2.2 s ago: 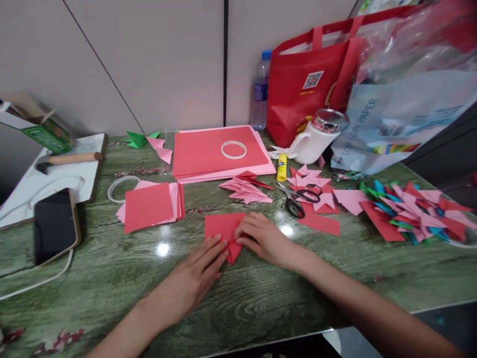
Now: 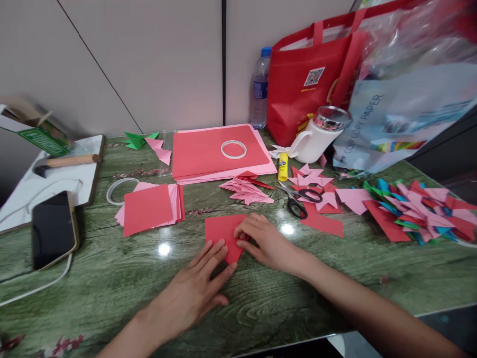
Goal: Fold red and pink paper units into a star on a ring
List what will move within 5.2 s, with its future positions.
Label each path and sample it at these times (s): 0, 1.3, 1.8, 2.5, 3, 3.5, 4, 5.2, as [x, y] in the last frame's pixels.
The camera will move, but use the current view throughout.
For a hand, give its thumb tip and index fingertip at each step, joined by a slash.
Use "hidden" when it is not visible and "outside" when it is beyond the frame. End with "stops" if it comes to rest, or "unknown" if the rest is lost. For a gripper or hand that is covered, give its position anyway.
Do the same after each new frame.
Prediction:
red folded paper unit: [227, 235] [226, 235] [227, 234] [227, 234] [227, 235] [226, 235] [227, 235] [238, 234]
left hand: [225, 297]/[239, 268] [226, 301]/[235, 258] [229, 302]/[241, 261] [233, 309]/[243, 263] [230, 308]/[239, 261] [231, 308]/[239, 264] [231, 308]/[243, 265] [221, 241]/[218, 239]
right hand: [239, 241]/[238, 241] [239, 239]/[233, 241] [239, 238]/[236, 239] [237, 252]/[240, 245] [236, 251]/[239, 245] [237, 252]/[240, 246] [244, 236]/[245, 235] [248, 237]/[248, 205]

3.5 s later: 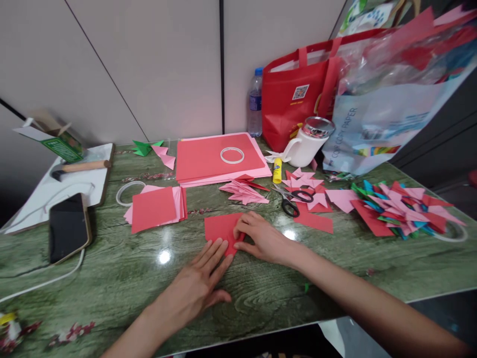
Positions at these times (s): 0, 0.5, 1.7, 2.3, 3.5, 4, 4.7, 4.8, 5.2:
red folded paper unit: [225, 231] [226, 231] [235, 227] stops
left hand: [229, 297]/[237, 257] [229, 296]/[240, 258] [220, 233]/[217, 232] [224, 246]/[230, 241] [221, 266]/[236, 253] [227, 267]/[235, 247] [231, 267]/[235, 245] [234, 274]/[237, 250] [242, 281]/[239, 255]
right hand: [235, 246]/[237, 241] [241, 232]/[243, 231] [244, 230]/[244, 202] [249, 249]/[242, 245] [242, 233]/[240, 234] [245, 230]/[240, 233] stops

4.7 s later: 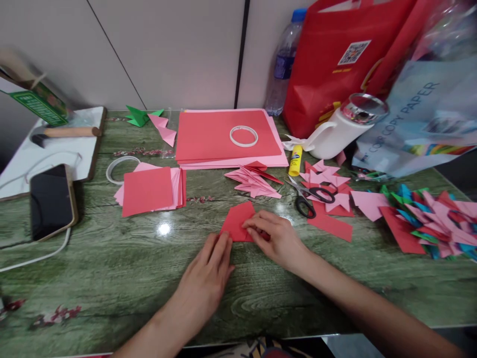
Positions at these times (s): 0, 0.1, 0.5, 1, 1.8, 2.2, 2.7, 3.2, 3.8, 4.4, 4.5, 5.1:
red folded paper unit: [239, 224] [239, 224] [238, 224] [238, 224] [238, 223] [238, 223] [244, 223] [249, 251] [247, 253] [247, 257] stops
left hand: [230, 267]/[236, 243] [232, 275]/[238, 250] [240, 282]/[239, 254] [242, 280]/[237, 251] [260, 278]/[240, 242] [258, 276]/[241, 240] [269, 296]/[244, 240] [235, 302]/[240, 254] [240, 302]/[240, 257] [236, 296]/[238, 255] stops
right hand: [251, 229]/[242, 229] [251, 229]/[242, 229] [251, 229]/[241, 229] [251, 229]/[241, 228] [251, 228]/[245, 230] [249, 229]/[245, 230] [269, 233]/[270, 233] [253, 228]/[246, 222] [245, 231]/[237, 228] [249, 245]/[236, 238] [252, 249]/[237, 238] [255, 259]/[242, 252]

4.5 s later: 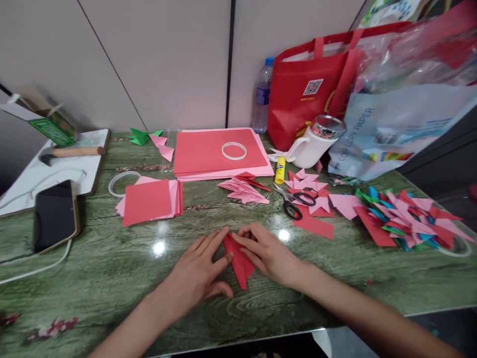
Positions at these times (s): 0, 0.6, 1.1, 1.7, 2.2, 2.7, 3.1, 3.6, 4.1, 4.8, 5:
red folded paper unit: [240, 259] [240, 261] [240, 261] [241, 260] [240, 259] [241, 259] [241, 260] [244, 258] [239, 263] [228, 236] [227, 237]
left hand: [232, 294]/[233, 257] [231, 296]/[234, 256] [231, 294]/[235, 256] [232, 295]/[235, 256] [233, 296]/[236, 255] [231, 297]/[234, 257] [235, 295]/[235, 256] [232, 292]/[233, 258] [230, 276]/[236, 257] [234, 228]/[228, 220] [233, 231]/[228, 225]
right hand: [244, 249]/[230, 240] [248, 259]/[236, 252] [251, 261]/[235, 252] [250, 263]/[235, 255] [249, 262]/[240, 262] [248, 259]/[243, 262] [248, 260]/[241, 259] [283, 276]/[263, 264] [246, 248]/[240, 234] [240, 228]/[233, 229] [238, 235]/[233, 235]

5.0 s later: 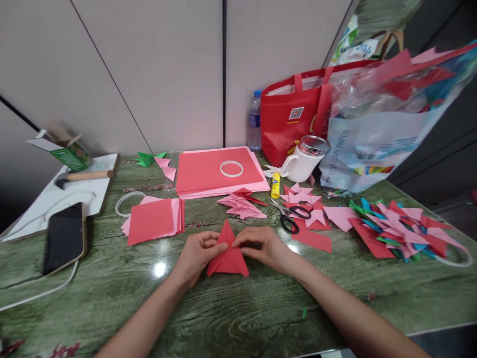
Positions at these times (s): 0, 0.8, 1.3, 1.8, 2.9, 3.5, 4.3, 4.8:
red folded paper unit: [227, 253] [230, 256] [232, 251] [233, 249] [239, 252] [233, 250] [234, 241] [232, 240]
left hand: [233, 247]/[228, 241] [239, 260]/[235, 252] [235, 251]/[239, 253] [246, 261]/[234, 256] [240, 253]/[241, 255] [229, 242]/[230, 254] [224, 238]/[218, 229] [220, 240]/[228, 235]
right hand: [238, 251]/[233, 251] [238, 261]/[243, 258] [238, 253]/[241, 247] [236, 260]/[243, 257] [238, 250]/[244, 239] [238, 254]/[233, 239] [246, 235]/[239, 233] [242, 245]/[236, 236]

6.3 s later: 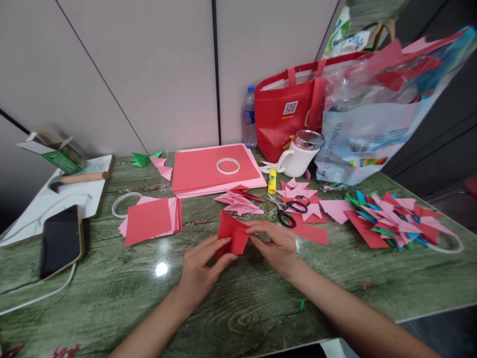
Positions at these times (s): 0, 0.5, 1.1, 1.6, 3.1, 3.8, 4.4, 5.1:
red folded paper unit: [234, 234] [235, 237] [236, 241] [234, 239] [229, 245] [230, 246] [235, 249] [240, 259]
left hand: [233, 254]/[234, 241] [234, 258]/[237, 240] [239, 266]/[237, 245] [229, 257]/[230, 236] [240, 253]/[239, 249] [242, 255]/[235, 263] [244, 257]/[238, 270] [249, 268]/[239, 281]
right hand: [251, 233]/[244, 234] [250, 235]/[243, 227] [248, 238]/[244, 233] [251, 237]/[241, 233] [236, 243]/[237, 242] [232, 252]/[233, 249] [229, 254]/[234, 247] [230, 248]/[236, 254]

